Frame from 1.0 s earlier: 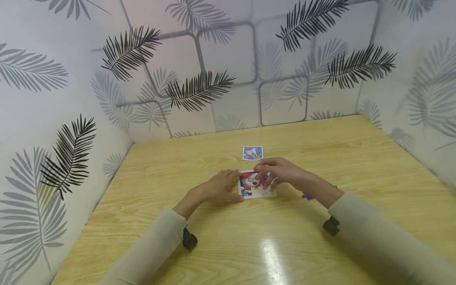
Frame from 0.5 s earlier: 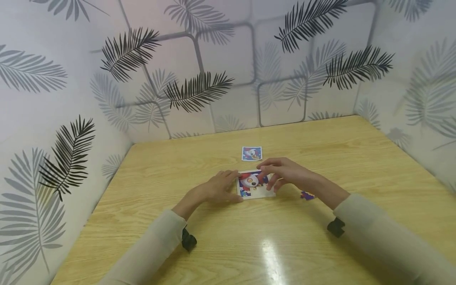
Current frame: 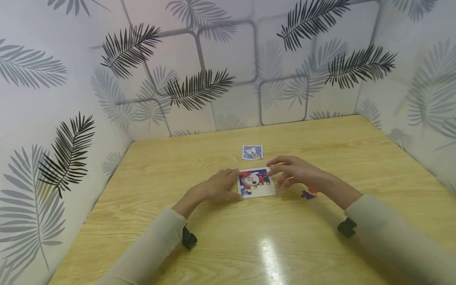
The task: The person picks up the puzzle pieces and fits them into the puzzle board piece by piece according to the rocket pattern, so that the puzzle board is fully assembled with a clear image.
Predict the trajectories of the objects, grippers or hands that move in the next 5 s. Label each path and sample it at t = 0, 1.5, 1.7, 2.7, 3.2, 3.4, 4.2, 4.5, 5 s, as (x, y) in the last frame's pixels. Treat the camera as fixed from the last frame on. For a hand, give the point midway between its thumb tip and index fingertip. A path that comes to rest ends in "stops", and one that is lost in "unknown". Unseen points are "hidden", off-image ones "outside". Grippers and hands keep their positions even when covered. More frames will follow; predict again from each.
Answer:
right hand: (268, 164) (287, 167) (290, 167) (296, 174) (302, 180) (304, 183) (305, 190) (304, 190) (303, 186)

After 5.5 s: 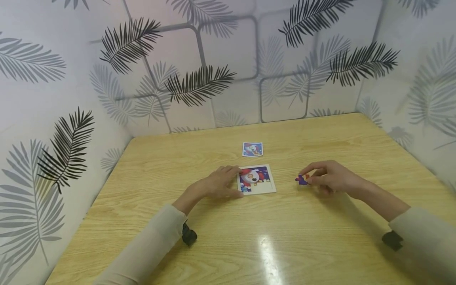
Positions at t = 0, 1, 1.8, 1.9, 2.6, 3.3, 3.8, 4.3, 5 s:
purple and orange puzzle piece: (304, 179) (296, 172) (282, 171) (280, 171) (276, 172) (270, 174) (265, 176) (262, 179) (257, 184)
right hand: (299, 176) (293, 168) (282, 167) (281, 167) (275, 168) (270, 169) (268, 171) (264, 174) (259, 178)

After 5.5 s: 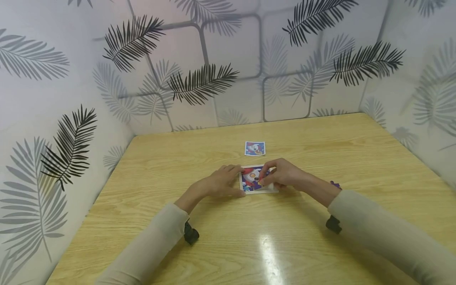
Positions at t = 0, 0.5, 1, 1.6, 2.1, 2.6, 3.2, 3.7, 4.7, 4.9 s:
right hand: (260, 178) (258, 179) (259, 180) (259, 180) (259, 181) (260, 181) (261, 162) (269, 155) (291, 161) (294, 161)

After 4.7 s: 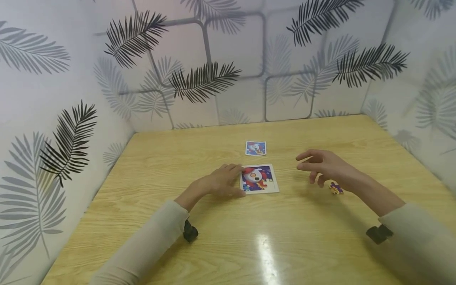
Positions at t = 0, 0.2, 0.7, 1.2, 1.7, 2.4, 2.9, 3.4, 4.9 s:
right hand: (292, 161) (296, 161) (303, 167) (311, 169) (321, 173) (328, 182) (327, 187) (329, 188) (325, 184)

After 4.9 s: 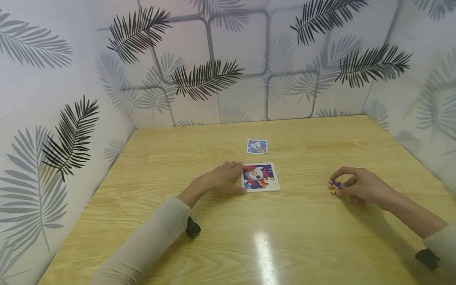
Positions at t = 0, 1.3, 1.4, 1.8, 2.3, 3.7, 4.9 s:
purple and yellow puzzle piece: (336, 187) (328, 178) (326, 177) (318, 175) (305, 173) (288, 191) (288, 191)
right hand: (327, 184) (319, 172) (317, 172) (311, 172) (299, 169) (280, 170) (286, 186)

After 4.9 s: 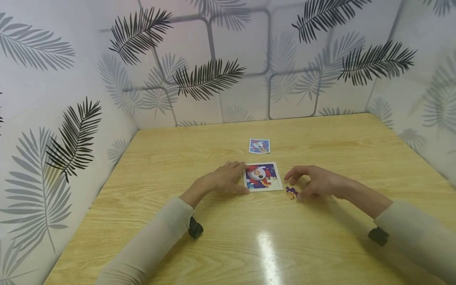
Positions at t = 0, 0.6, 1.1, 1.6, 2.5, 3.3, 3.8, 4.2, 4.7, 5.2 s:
purple and yellow puzzle piece: (292, 192) (293, 191) (292, 188) (289, 182) (275, 179) (271, 182) stops
right hand: (288, 186) (288, 186) (288, 183) (285, 176) (275, 171) (271, 175) (270, 176) (270, 175) (271, 177) (273, 180)

